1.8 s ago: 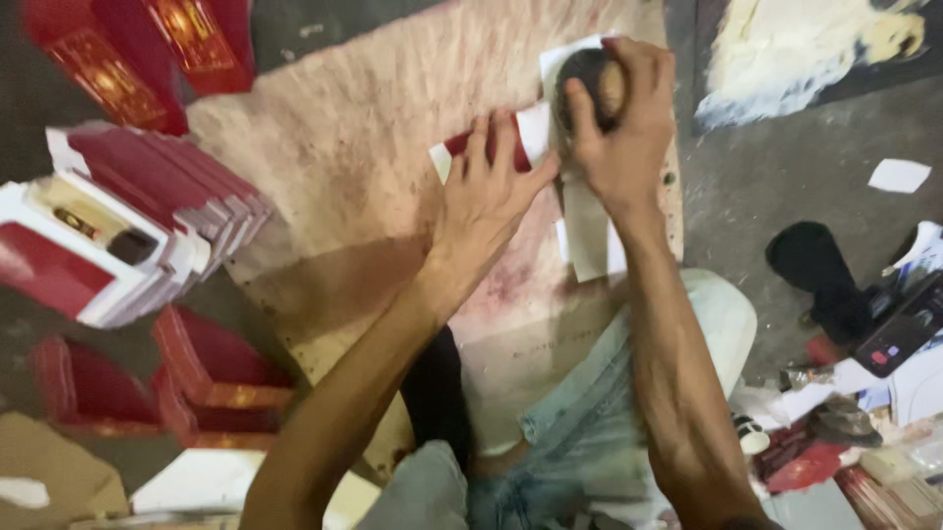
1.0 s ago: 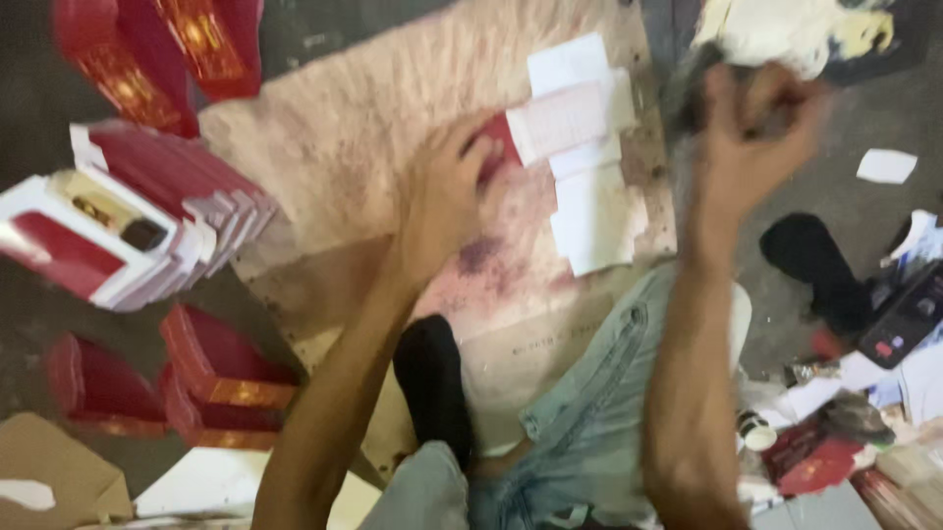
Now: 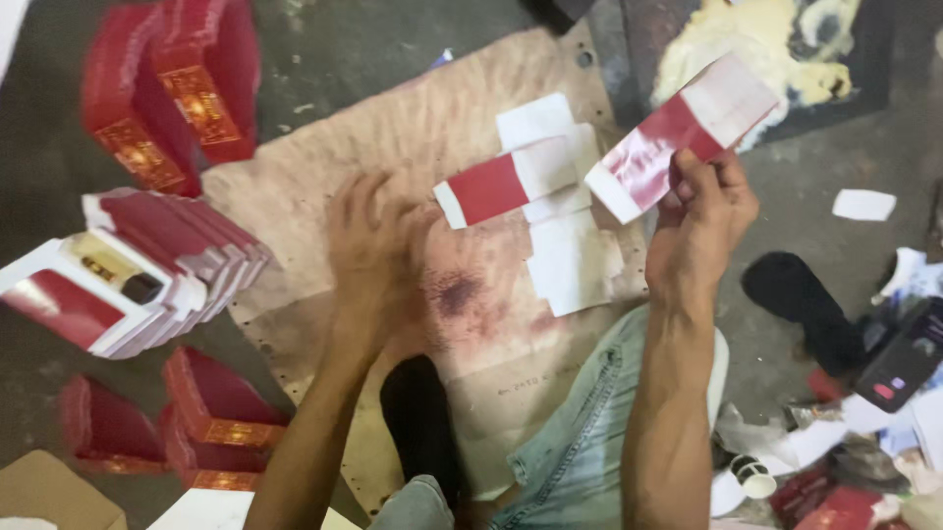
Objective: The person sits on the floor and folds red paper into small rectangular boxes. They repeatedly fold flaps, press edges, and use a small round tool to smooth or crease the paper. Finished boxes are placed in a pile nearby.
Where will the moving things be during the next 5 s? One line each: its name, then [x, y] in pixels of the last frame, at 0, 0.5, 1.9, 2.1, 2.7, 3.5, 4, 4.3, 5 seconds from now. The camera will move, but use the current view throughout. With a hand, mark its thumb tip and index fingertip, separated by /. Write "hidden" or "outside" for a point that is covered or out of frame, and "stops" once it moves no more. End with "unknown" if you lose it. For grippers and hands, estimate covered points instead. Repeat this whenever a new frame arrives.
red and white paper box blanks: [682, 137] [719, 133] outside hidden hidden hidden hidden hidden hidden
red and white paper box blanks: [504, 183] [536, 165] [8, 192] [8, 192] hidden hidden hidden hidden hidden
bundle of red and white paper box blanks: [74, 302] [74, 302] [74, 302] [64, 283] [60, 392] [417, 316] [419, 328] [433, 312] [456, 317]
left hand: [427, 217]/[417, 192] [497, 191]/[494, 145] outside [90, 266]/outside [117, 388]/[33, 384] [411, 337]/[391, 303] [416, 324]/[393, 296] [423, 320]/[423, 301] [461, 337]/[453, 317]
right hand: [681, 153]/[690, 147] [737, 150]/[743, 143] unknown

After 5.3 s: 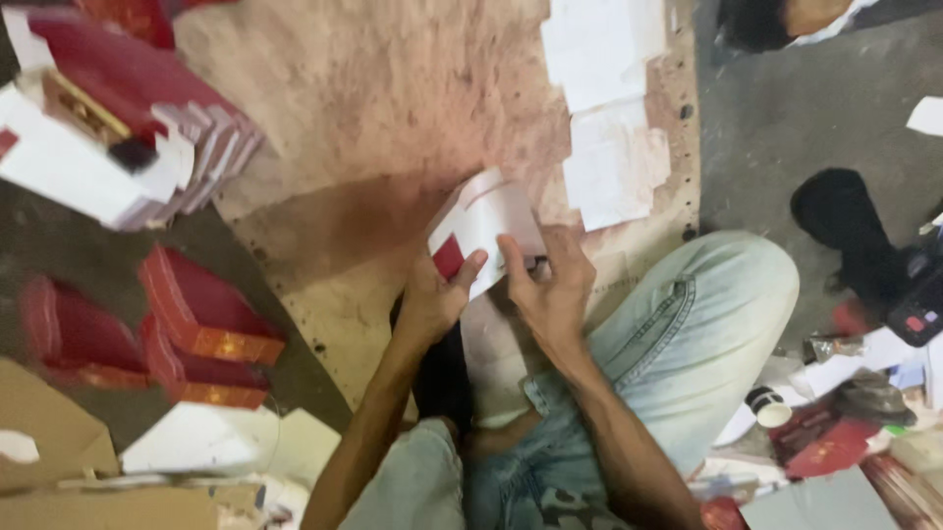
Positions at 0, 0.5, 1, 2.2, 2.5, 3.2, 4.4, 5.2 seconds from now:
round black tool with wooden knob: [781, 18] [781, 18] [781, 18] [781, 18] outside [932, 48] [601, 195] [840, 26]
bundle of red and white paper box blanks: [483, 231] [500, 225] [535, 207] [523, 174] [547, 186] stops
left hand: [480, 255]/[463, 229] [482, 254]/[468, 231] [513, 233]/[496, 205] [496, 260]/[533, 225] [532, 247]/[545, 217] [542, 227]/[538, 222] [529, 232]/[522, 164] [514, 237]/[543, 187]
right hand: [506, 241]/[521, 232] [512, 240]/[522, 226] [540, 223]/[570, 210] [554, 185]/[613, 121] outside outside [577, 191]/[602, 154] outside

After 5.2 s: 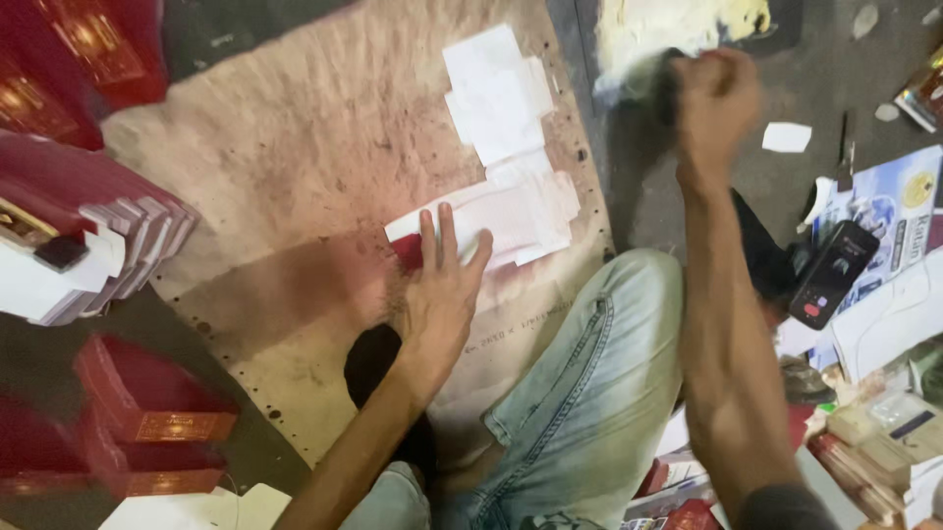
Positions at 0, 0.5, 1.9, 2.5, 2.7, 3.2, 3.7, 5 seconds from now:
round black tool with wooden knob: [681, 84] [557, 241] [558, 217] [559, 226] [561, 203] [480, 215] [555, 203] [636, 77]
left hand: [456, 279]/[475, 231] [473, 272]/[423, 201] [458, 269]/[483, 237] [443, 272]/[480, 233] [446, 270]/[483, 231] [460, 275]/[425, 198] [471, 273]/[451, 225] [455, 243]/[459, 205]
right hand: [731, 14]/[735, 15] [519, 249]/[536, 213] [535, 227]/[528, 196] [563, 225]/[600, 211] [532, 196]/[569, 172] [462, 219]/[484, 184] [527, 191]/[577, 163] [481, 296]/[535, 245]

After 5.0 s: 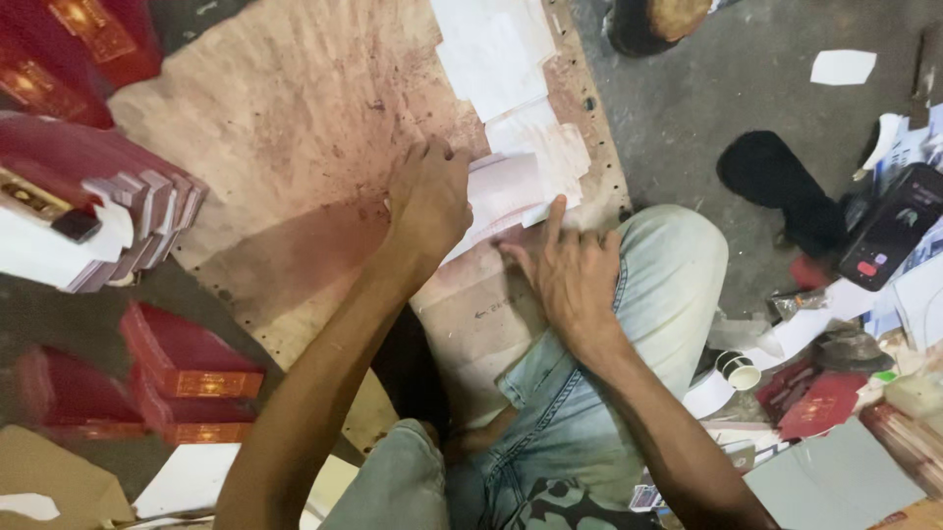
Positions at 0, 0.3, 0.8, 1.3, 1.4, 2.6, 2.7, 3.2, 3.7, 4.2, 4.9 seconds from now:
bundle of red and white paper box blanks: [479, 199] [437, 246] [361, 296] [383, 272] [343, 269] [371, 266] [401, 289] [401, 284] [370, 272] [353, 269] [357, 265]
left hand: [465, 203]/[468, 163] [437, 261]/[426, 211] [376, 324]/[373, 296] [355, 312]/[334, 279] [340, 310]/[314, 281] [371, 303]/[353, 276] [382, 305]/[367, 287] [388, 297]/[372, 289] [370, 298]/[346, 278] [377, 305]/[353, 283] [378, 306]/[369, 291]
right hand: [494, 258]/[550, 201] [495, 266]/[508, 231] [408, 295]/[420, 288] [412, 310]/[424, 286] [429, 294]/[435, 275] [441, 268]/[438, 248] [446, 278]/[444, 256] [433, 271]/[421, 265] [437, 276]/[434, 259] [413, 285]/[414, 267] [421, 283]/[419, 263]

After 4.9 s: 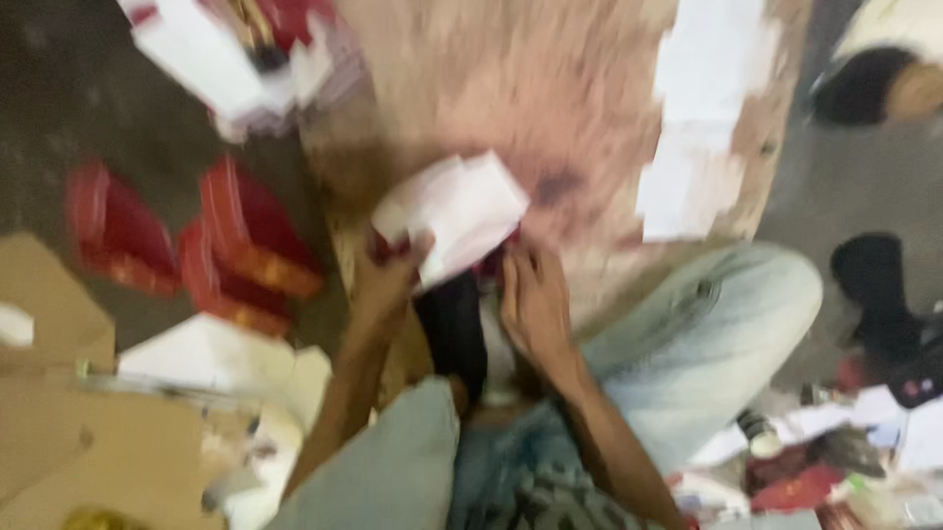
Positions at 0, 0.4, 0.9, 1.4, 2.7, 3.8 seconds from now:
bundle of red and white paper box blanks: [449, 218] [476, 245] [466, 232] [450, 221] [478, 257] [440, 227]
right hand: [518, 261]/[517, 240] [529, 256]/[526, 233] [522, 239]/[517, 219] [526, 263]/[516, 244] [524, 263]/[517, 249] [512, 267]/[514, 251]

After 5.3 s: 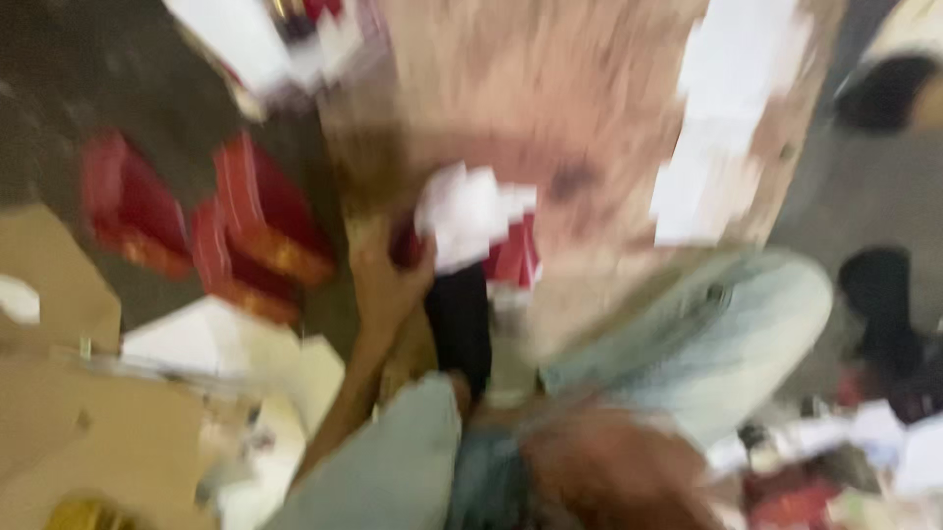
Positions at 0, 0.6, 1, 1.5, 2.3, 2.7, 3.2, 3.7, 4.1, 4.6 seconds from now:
bundle of red and white paper box blanks: [461, 218] [495, 238] [491, 243] [487, 245] [482, 237] [478, 248] [482, 245] [483, 244] [449, 220] [466, 215]
left hand: [430, 237]/[415, 222] [466, 244]/[454, 224] [459, 240]/[449, 221] [462, 247]/[451, 222] [460, 248]/[445, 223] [456, 244]/[443, 220] [462, 246]/[446, 219] [465, 245]/[448, 216] [450, 241]/[439, 216] [460, 229]/[447, 208]
right hand: [540, 380]/[527, 344] [533, 263]/[529, 241] [525, 258]/[522, 235] [523, 256]/[523, 238] [525, 261]/[523, 233] [521, 259]/[522, 238] [517, 274]/[524, 240] [517, 271]/[523, 236] [516, 269]/[518, 239] [515, 253]/[515, 233]

